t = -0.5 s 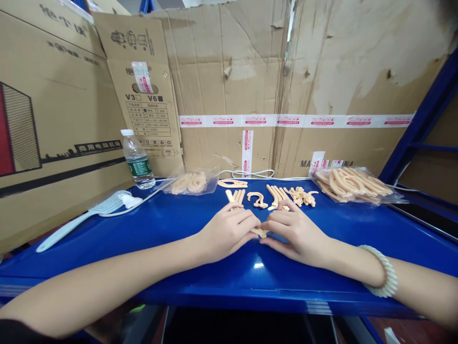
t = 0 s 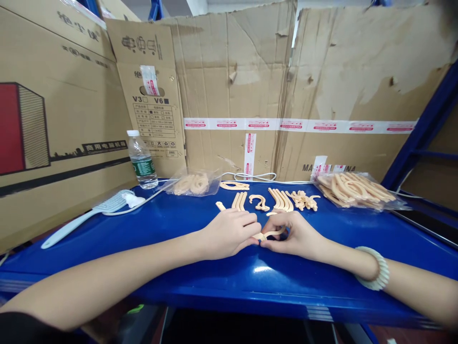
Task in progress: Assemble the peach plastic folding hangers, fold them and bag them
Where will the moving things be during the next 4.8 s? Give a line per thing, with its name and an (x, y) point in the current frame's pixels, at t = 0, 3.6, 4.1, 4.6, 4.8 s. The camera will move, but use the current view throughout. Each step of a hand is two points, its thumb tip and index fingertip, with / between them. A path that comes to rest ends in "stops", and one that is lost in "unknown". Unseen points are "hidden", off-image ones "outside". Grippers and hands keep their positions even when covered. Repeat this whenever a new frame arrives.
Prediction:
peach folding hanger: (234, 185) (253, 174) (262, 195) (268, 210) (256, 203)
left hand: (260, 242)/(251, 237) (248, 183)/(253, 174) (255, 206)/(263, 193) (260, 223)/(269, 206) (254, 211)/(265, 213)

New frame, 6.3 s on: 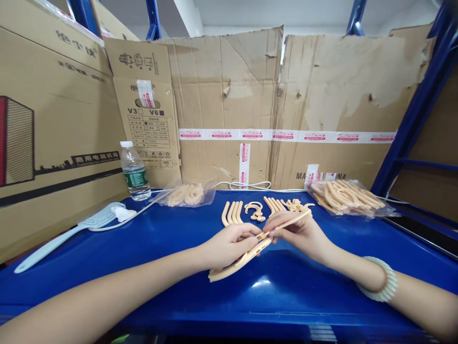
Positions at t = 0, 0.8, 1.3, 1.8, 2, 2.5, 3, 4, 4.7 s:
peach folding hanger: (238, 260) (244, 261) (241, 246) (248, 243) (249, 243) (251, 242) (257, 238) (248, 232) (247, 231)
peach hanger arm: (290, 222) (309, 225) (323, 195) hidden hidden hidden hidden hidden hidden
left hand: (264, 239)/(269, 243) (267, 235)/(262, 252) (258, 220)/(260, 220) (253, 218)/(256, 214) (254, 218)/(257, 212) (253, 219)/(256, 212) (263, 233)/(265, 226) (254, 218)/(252, 233) (255, 218)/(254, 234)
right hand: (270, 232)/(266, 232) (286, 218)/(275, 224) (318, 208)/(308, 204) (311, 197)/(309, 201) (306, 185)/(301, 184) (274, 267)/(266, 266) (268, 261)/(267, 262) (273, 247)/(278, 253) (277, 245)/(278, 254)

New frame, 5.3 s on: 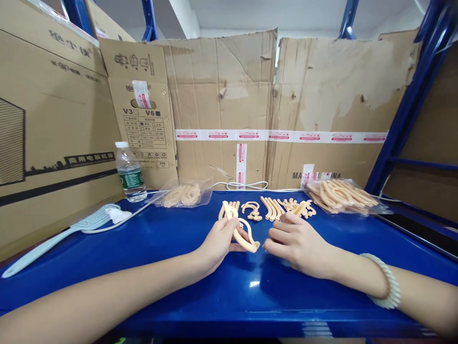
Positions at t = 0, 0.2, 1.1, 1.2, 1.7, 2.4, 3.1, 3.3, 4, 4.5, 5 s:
peach folding hanger: (240, 230) (240, 230) (241, 229) (241, 229) (247, 233) (244, 223) (246, 244) (245, 246) (227, 243) (234, 234) (241, 237)
left hand: (242, 216)/(245, 231) (239, 216)/(243, 231) (242, 217)/(244, 232) (242, 216)/(244, 231) (255, 224)/(254, 224) (246, 220)/(251, 215) (252, 240)/(246, 246) (248, 242)/(244, 250) (246, 213)/(246, 215) (237, 207)/(235, 207) (237, 211)/(230, 198)
right hand: (271, 241)/(273, 250) (276, 217)/(269, 214) (266, 215)/(259, 216) (267, 214)/(260, 214) (263, 253)/(251, 253) (269, 214)/(268, 213) (260, 238)/(262, 254) (257, 246)/(269, 263) (297, 197)/(289, 202) (274, 228)/(258, 222) (264, 253)/(255, 245)

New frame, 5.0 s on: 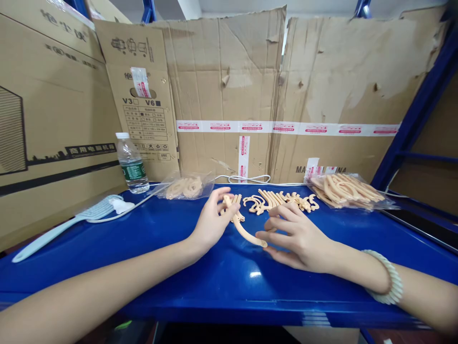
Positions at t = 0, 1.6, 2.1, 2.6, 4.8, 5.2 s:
left hand: (239, 203)/(232, 191) (222, 217)/(224, 219) (241, 244)/(254, 248) unknown
right hand: (266, 246)/(257, 237) (267, 209)/(260, 205) (262, 219)/(248, 209) unknown

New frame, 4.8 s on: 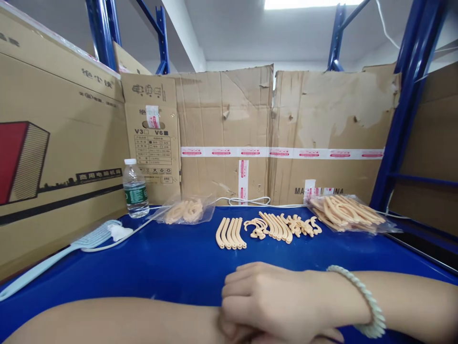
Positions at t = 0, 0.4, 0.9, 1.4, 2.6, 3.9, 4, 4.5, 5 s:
curved peach hanger arm: (219, 233) hidden hidden hidden hidden (220, 222) (219, 223) (218, 213) (241, 242)
peach hanger hook: hidden hidden hidden hidden hidden (258, 214) (258, 214) (256, 201) (256, 233)
row of peach hanger arms: (233, 233) (234, 229) (231, 218) stops
row of grooved peach hanger arms: (276, 227) (277, 226) (279, 227) (279, 226) (270, 218) stops
pile of peach hanger clips: (303, 226) (298, 228) (304, 221) hidden (290, 214) (295, 216) stops
left hand: outside/(285, 337) (246, 252)/(247, 237) (238, 227)/(239, 225) (239, 228)/(239, 218) (240, 234)/(241, 225) (218, 229)/(224, 225) (217, 229)/(223, 228) (221, 216)/(225, 219) (248, 239)/(246, 235)
right hand: outside/(232, 340) (287, 230)/(282, 229) (256, 236)/(252, 231) (267, 230)/(264, 218) (287, 222)/(290, 220) (253, 217)/(253, 218) (251, 218)/(253, 220) (256, 202)/(257, 202) (264, 222)/(262, 224)

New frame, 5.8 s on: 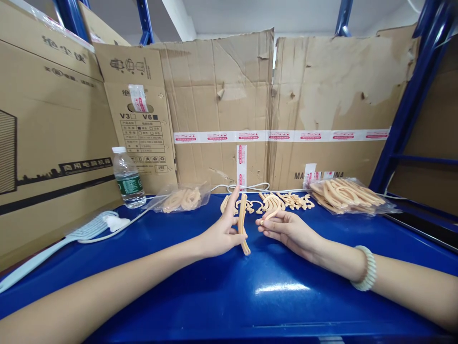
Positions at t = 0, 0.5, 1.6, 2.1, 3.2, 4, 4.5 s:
curved peach hanger arm: (243, 225) (236, 217) (239, 226) (235, 226) (239, 234) (237, 231) (237, 220)
left hand: (251, 236)/(245, 189) (250, 226)/(241, 219) (253, 236)/(246, 233) (252, 235)/(243, 233) (254, 237)/(245, 241) (256, 236)/(246, 239) (256, 235)/(249, 219)
right hand: (262, 223)/(266, 221) (262, 227)/(261, 227) (259, 233)/(260, 234) (261, 223)/(263, 230) (259, 231)/(266, 234) (261, 229)/(269, 233) (256, 234)/(261, 234)

